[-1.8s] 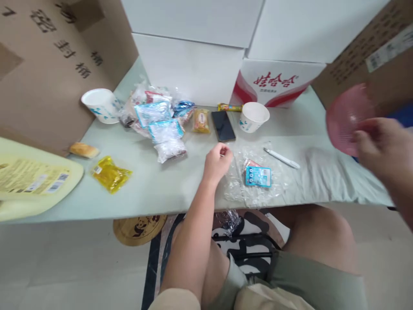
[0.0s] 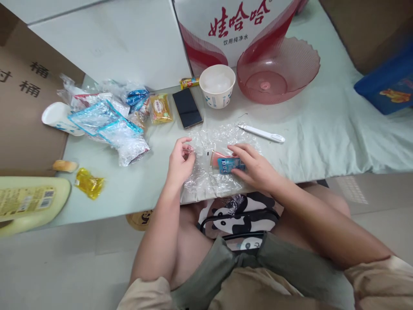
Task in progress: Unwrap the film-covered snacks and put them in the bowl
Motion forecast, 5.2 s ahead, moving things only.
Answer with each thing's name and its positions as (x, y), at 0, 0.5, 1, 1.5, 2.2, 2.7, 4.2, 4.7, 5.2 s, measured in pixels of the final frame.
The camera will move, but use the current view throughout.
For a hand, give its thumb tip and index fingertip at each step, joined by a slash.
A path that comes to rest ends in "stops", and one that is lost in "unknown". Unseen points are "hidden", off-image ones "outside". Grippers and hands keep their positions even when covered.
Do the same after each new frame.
blue and pink snack packet: (227, 164) (256, 117) (268, 75) stops
clear plastic film: (214, 159) (222, 157) (214, 157) (218, 163) (225, 162) (231, 162) (229, 154) (229, 152) (232, 170)
left hand: (193, 155)/(192, 141) (191, 152)/(192, 138) (185, 156)/(180, 143) (191, 177)/(194, 180) (196, 181)/(197, 172) (192, 155)/(190, 160) (194, 139)/(194, 134) (198, 155)/(189, 149) (203, 149)/(194, 149)
right hand: (233, 168)/(223, 152) (251, 119)/(259, 113) (248, 190)/(240, 170) (248, 195)/(247, 168) (266, 168)/(262, 176) (276, 157)/(281, 150) (267, 162)/(261, 152) (265, 161)/(261, 152) (273, 183)/(269, 175)

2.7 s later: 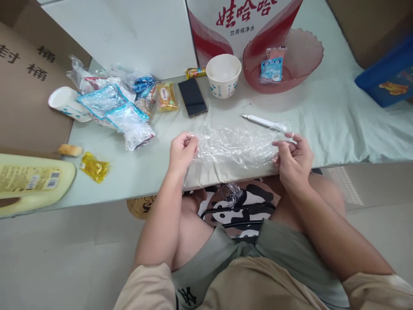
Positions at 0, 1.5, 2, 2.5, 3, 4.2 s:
clear plastic film: (234, 147) (231, 142) (231, 141) (235, 154) (218, 152) (221, 147)
left hand: (196, 139)/(194, 144) (199, 124)/(199, 121) (201, 142)/(193, 137) (208, 132)/(199, 134) (205, 134)/(195, 129) (208, 142)/(210, 138)
right hand: (277, 142)/(282, 137) (268, 150)/(263, 141) (267, 148)/(262, 140) (274, 166)/(270, 160) (217, 147)/(219, 119) (238, 145)/(231, 139)

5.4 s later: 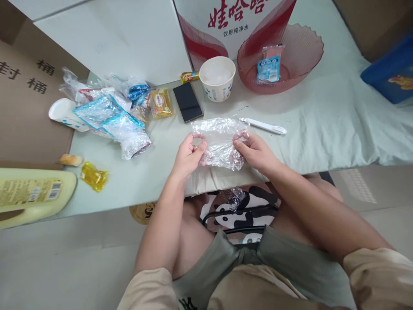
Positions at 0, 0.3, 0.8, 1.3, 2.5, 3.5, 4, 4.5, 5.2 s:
clear plastic film: (219, 143) (219, 143) (221, 142) (239, 127) (229, 139) (215, 71) (212, 75) hidden hidden
left hand: (210, 142)/(204, 139) (202, 141)/(200, 134) (210, 148)/(197, 132) (224, 149)/(213, 144) (228, 143)/(218, 135) (211, 66)/(209, 55) (212, 92)/(213, 86) (204, 64)/(196, 64) (142, 157)/(139, 144)
right hand: (231, 142)/(233, 144) (240, 139)/(237, 139) (237, 139)/(245, 124) (237, 134)/(240, 133) (236, 142)/(240, 127) (241, 138)/(235, 140) (242, 137)/(235, 140) (238, 141)/(232, 143) (228, 162)/(224, 164)

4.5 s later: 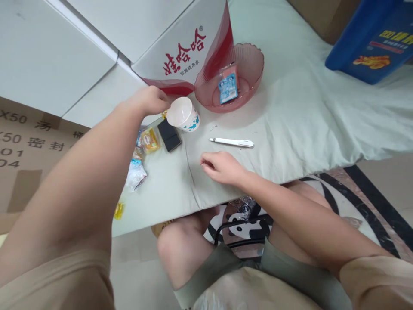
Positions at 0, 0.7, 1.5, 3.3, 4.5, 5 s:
clear plastic film: (136, 178) (140, 179) (203, 157) (203, 171) (197, 187) (187, 185)
maroon and white snack packet: (136, 179) (140, 179) (205, 154) (202, 171) (196, 186) (187, 185)
white utility knife: (232, 141) (232, 141) (232, 141) (234, 148) (249, 160) (259, 159)
left hand: (167, 107)/(162, 108) (142, 189)/(139, 179) (196, 174)/(184, 158) (207, 179)/(198, 170) (187, 186)/(188, 182) (174, 179)/(177, 177)
right hand: (205, 166)/(202, 168) (205, 184)/(204, 186) (206, 164)/(207, 143) (237, 163)/(236, 163) (251, 176)/(250, 166) (206, 190)/(200, 183)

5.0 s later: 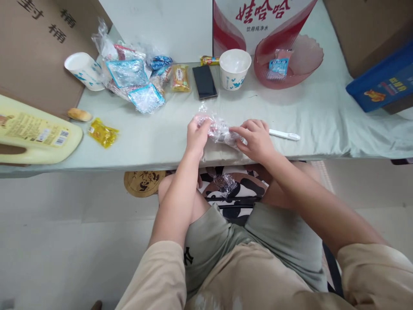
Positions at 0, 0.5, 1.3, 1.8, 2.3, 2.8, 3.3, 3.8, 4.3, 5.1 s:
clear plastic film: (218, 129) (232, 129) (224, 138) (219, 145) (224, 137) (218, 134) (228, 133) (226, 139) (234, 143) (239, 171)
maroon and white snack packet: (216, 130) (224, 131) (230, 131) (250, 132) (284, 67) stops
left hand: (212, 116)/(210, 119) (211, 117)/(208, 117) (221, 128)/(217, 132) (199, 117)/(201, 124) (205, 120)/(202, 121) (200, 125)/(198, 121) (204, 136)/(208, 128) (201, 140)/(200, 141) (204, 125)/(193, 128) (211, 144)/(208, 126)
right hand: (238, 138)/(231, 131) (271, 134)/(264, 130) (231, 140)/(232, 127) (245, 133)/(246, 128) (313, 28)/(310, 27) (237, 147)/(230, 135) (255, 137)/(249, 124) (256, 140)/(253, 140) (271, 129)/(262, 126) (282, 126)/(253, 138)

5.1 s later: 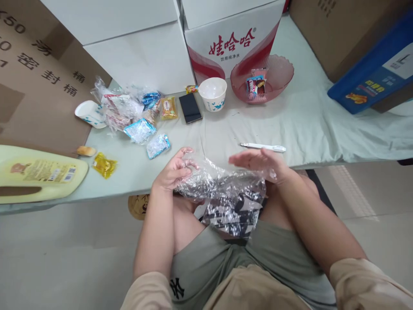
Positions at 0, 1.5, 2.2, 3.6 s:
clear plastic film: (223, 194) (220, 169) (219, 177) (219, 169)
left hand: (192, 171)/(192, 152) (189, 149)/(184, 139) (208, 164)/(207, 158) (209, 163)/(207, 160)
right hand: (256, 147)/(235, 159) (225, 167)/(232, 167) unknown

